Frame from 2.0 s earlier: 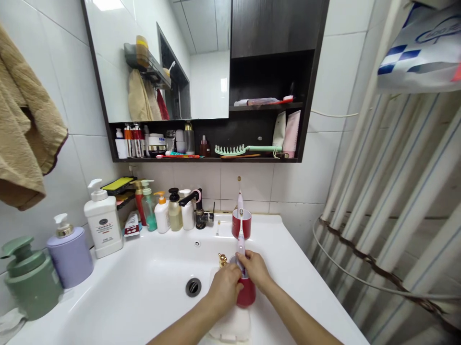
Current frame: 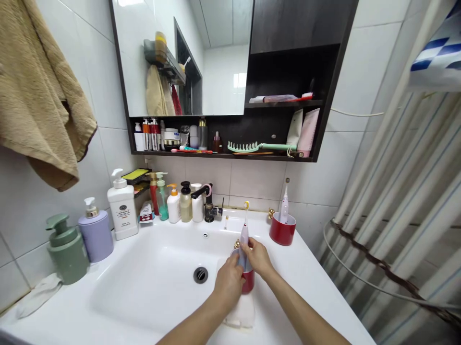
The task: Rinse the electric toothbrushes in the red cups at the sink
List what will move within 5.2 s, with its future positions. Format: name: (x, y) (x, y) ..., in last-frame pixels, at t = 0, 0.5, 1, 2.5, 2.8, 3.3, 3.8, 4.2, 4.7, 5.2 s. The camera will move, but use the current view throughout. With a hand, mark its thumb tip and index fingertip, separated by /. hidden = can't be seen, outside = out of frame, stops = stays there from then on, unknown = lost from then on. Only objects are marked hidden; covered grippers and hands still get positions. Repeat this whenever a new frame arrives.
red cup with gold handle: (246, 279) (244, 263) stops
plain pink-and-blue electric toothbrush: (243, 246) (248, 283) (241, 282) (241, 273) (239, 273) (244, 271) (238, 283) stops
toothbrush head with orange-yellow bristles: (246, 211) (231, 222) (222, 228) hidden (233, 223) stops
left hand: (240, 280)/(247, 276) (235, 233)/(241, 238) (229, 234)/(231, 242) unknown
right hand: (241, 241)/(240, 244) (245, 258)/(241, 275) (234, 267)/(232, 278) (238, 268)/(233, 271) (238, 270)/(233, 269) (241, 266)/(237, 271) (233, 272)/(232, 282) (233, 271)/(232, 281) (235, 268)/(235, 281) (235, 267)/(235, 277)

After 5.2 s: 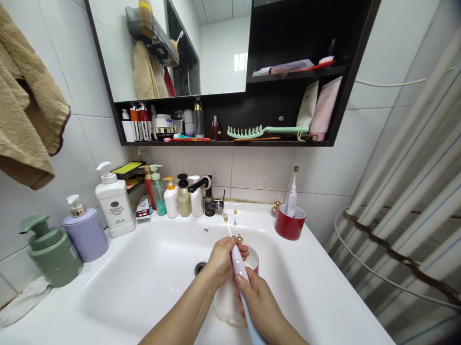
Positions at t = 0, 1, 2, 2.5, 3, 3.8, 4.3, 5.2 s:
red cup with gold handle: (290, 222) (290, 222) (290, 222) (290, 222) (290, 222) (256, 283) (242, 270) (244, 263)
red cup with gold handle: (249, 262) (248, 273) (261, 215) stops
electric toothbrush with cartoon print: (292, 202) (292, 202) (292, 202) (292, 202) (292, 202) (261, 244) (223, 239) (233, 259)
plain pink-and-blue electric toothbrush: (244, 287) (247, 243) (259, 196) stops
toothbrush head with greyish bristles: (295, 174) (295, 174) (295, 174) (295, 174) (295, 174) (264, 206) (202, 191) (210, 218)
toothbrush head with yellow bristles: (228, 223) (247, 204) (260, 172) stops
left hand: (236, 236)/(239, 243) (243, 276)/(247, 274) (257, 211)/(259, 201) (279, 207)/(249, 171) (256, 209)/(268, 241) (269, 247)/(267, 238) (218, 219)/(214, 216) (218, 227)/(219, 227)
right hand: (237, 271)/(238, 282) (244, 238)/(242, 242) (265, 207)/(270, 197) (283, 203)/(297, 171) (285, 203)/(287, 221) (257, 281)/(255, 278) (247, 276)/(246, 274) (235, 278)/(233, 274)

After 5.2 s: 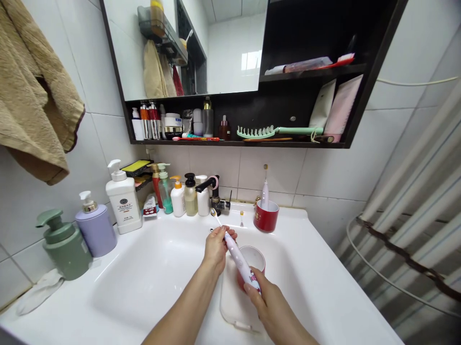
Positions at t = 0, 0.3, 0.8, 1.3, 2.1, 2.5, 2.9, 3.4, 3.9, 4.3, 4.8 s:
electric toothbrush with cartoon print: (241, 262) (239, 263) (237, 268) (247, 263) (257, 257) (236, 279) (236, 276) (238, 277) (240, 278) (241, 278) (242, 282)
toothbrush head with greyish bristles: (217, 218) (216, 219) (218, 231) (236, 213) stops
toothbrush head with orange-yellow bristles: (242, 218) (242, 218) (242, 218) (242, 218) (241, 213) (207, 217) (212, 217) (216, 217) (221, 218) (221, 218) (227, 217)
left hand: (226, 228)/(228, 229) (224, 228)/(225, 230) (216, 227)/(219, 228) (236, 221)/(233, 220) (247, 223)/(246, 224) (215, 223)/(214, 225) (218, 221)/(217, 225) (227, 226)/(227, 231) (230, 227)/(230, 232) (230, 226)/(230, 232) (234, 226)/(236, 232)
right hand: (245, 283)/(242, 277) (242, 281)/(240, 286) (244, 288)/(239, 287) (250, 284)/(243, 273) (257, 277)/(250, 267) (240, 291)/(234, 284) (239, 288)/(239, 297) (239, 287)/(235, 284) (240, 286)/(238, 296) (242, 284)/(239, 294) (243, 279)/(233, 284)

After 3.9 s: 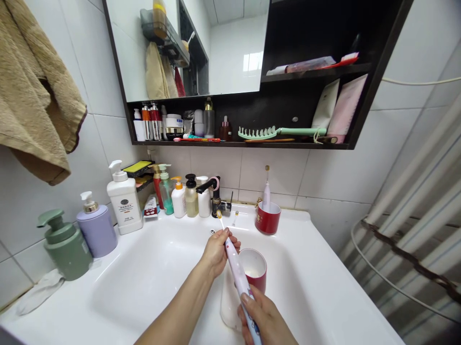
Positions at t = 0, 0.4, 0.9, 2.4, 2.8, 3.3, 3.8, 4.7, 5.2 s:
red cup with gold handle: (253, 270) (253, 270) (253, 270) (309, 242) (303, 231) stops
red cup with gold handle: (267, 218) (267, 218) (267, 218) (267, 218) (267, 218) (265, 219) (258, 248) (246, 271) (246, 271)
electric toothbrush with cartoon print: (241, 282) (241, 282) (243, 286) (306, 210) stops
plain pink-and-blue electric toothbrush: (267, 197) (267, 197) (267, 197) (267, 197) (267, 197) (267, 197) (259, 221) (242, 245) (251, 282)
toothbrush head with orange-yellow bristles: (221, 219) (221, 219) (228, 218) (310, 180) stops
toothbrush head with yellow bristles: (267, 173) (267, 173) (267, 173) (267, 173) (267, 173) (267, 173) (261, 188) (211, 199) (228, 223)
left hand: (230, 229)/(231, 234) (231, 228)/(230, 235) (234, 228)/(236, 234) (308, 235)/(316, 236) (275, 226)/(280, 216) (252, 233)/(252, 227) (259, 220)/(255, 209) (224, 216)/(225, 212) (236, 231)/(237, 234)
right hand: (240, 290)/(238, 300) (242, 288)/(239, 298) (243, 283)/(234, 287) (304, 212)/(302, 211) (310, 204)/(310, 203) (267, 213)/(271, 206) (260, 247)/(260, 248) (250, 271)/(252, 247) (247, 281)/(246, 290)

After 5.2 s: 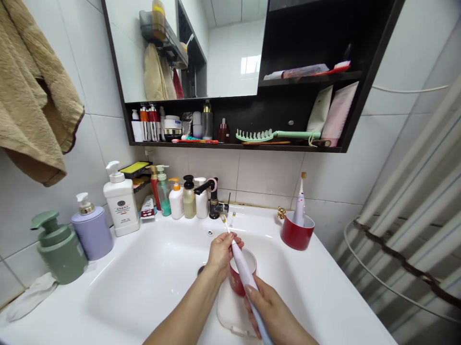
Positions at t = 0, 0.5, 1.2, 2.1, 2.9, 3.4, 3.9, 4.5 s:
plain pink-and-blue electric toothbrush: (248, 282) (244, 282) (255, 274) (251, 280) (244, 289) stops
toothbrush head with greyish bristles: (233, 218) (233, 218) hidden (225, 215) (224, 224) (231, 225) (230, 222) (229, 221)
toothbrush head with yellow bristles: (225, 224) (222, 224) (250, 212) (244, 219) stops
left hand: (234, 232)/(235, 235) (229, 233)/(230, 234) (246, 219)/(244, 218) (232, 224)/(232, 228) (233, 233)/(229, 238) (239, 237)/(240, 243) (239, 234)/(238, 239) (240, 234)/(238, 239)
right hand: (245, 281)/(243, 290) (243, 281)/(240, 290) (258, 274)/(247, 268) (252, 276)/(243, 274) (242, 284)/(235, 285) (243, 280)/(239, 285) (247, 274)/(237, 283) (246, 275)/(237, 284)

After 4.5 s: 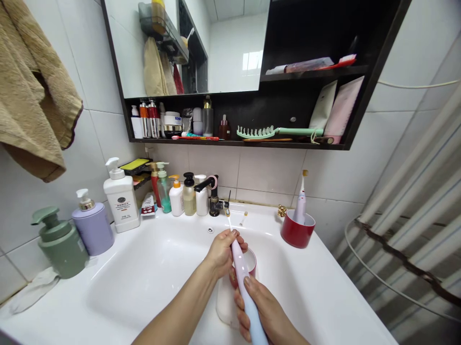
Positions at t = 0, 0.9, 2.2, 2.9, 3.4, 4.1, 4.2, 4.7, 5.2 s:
red cup with gold handle: (297, 229) (297, 229) (297, 229) (297, 229) (296, 253) (259, 278) (256, 277) (254, 269) (254, 269)
red cup with gold handle: (245, 268) (246, 277) (265, 217) stops
electric toothbrush with cartoon print: (300, 208) (300, 208) (300, 208) (300, 208) (302, 230) (243, 227) (239, 231) (250, 278) (243, 276)
plain pink-and-blue electric toothbrush: (246, 286) (248, 246) (266, 196) stops
toothbrush head with greyish bristles: (229, 218) (249, 208) (268, 172) stops
toothbrush head with orange-yellow bristles: (304, 178) (304, 178) (304, 178) (304, 178) (303, 189) (212, 180) (207, 182) (228, 217) (222, 220)
left hand: (239, 232)/(237, 236) (242, 279)/(248, 278) (288, 208)/(257, 173) (253, 212)/(268, 245) (273, 240)/(268, 241) (238, 209)/(234, 204) (233, 210)/(229, 207) (238, 232)/(238, 233) (231, 232)/(230, 233)
right hand: (245, 272)/(236, 281) (246, 244)/(243, 245) (296, 207)/(318, 176) (290, 208)/(290, 224) (292, 252)/(295, 251) (255, 286)/(255, 285) (257, 291)/(256, 282) (244, 282)/(242, 290) (239, 280)/(237, 288)

